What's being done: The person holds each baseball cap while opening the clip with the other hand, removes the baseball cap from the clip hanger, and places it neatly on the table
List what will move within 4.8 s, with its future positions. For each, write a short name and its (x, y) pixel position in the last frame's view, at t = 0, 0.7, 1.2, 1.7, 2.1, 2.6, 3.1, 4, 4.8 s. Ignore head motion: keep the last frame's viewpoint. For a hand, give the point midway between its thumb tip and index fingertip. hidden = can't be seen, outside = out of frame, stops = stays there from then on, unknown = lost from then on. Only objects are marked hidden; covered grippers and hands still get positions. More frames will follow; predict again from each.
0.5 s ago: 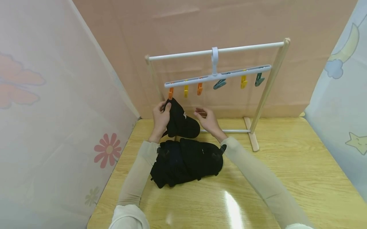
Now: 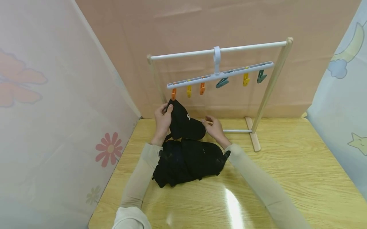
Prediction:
black baseball cap with white logo: (185, 123) (189, 127) (194, 130) (200, 133) (206, 135) (211, 138) (216, 140) (219, 144) (220, 150)
left hand: (174, 103) (178, 107) (180, 113) (184, 118) (190, 120) (197, 123) (204, 125) (206, 129) (205, 138)
right hand: (207, 118) (210, 126) (217, 125) (225, 127) (232, 128) (237, 131) (240, 134) (243, 136) (245, 141)

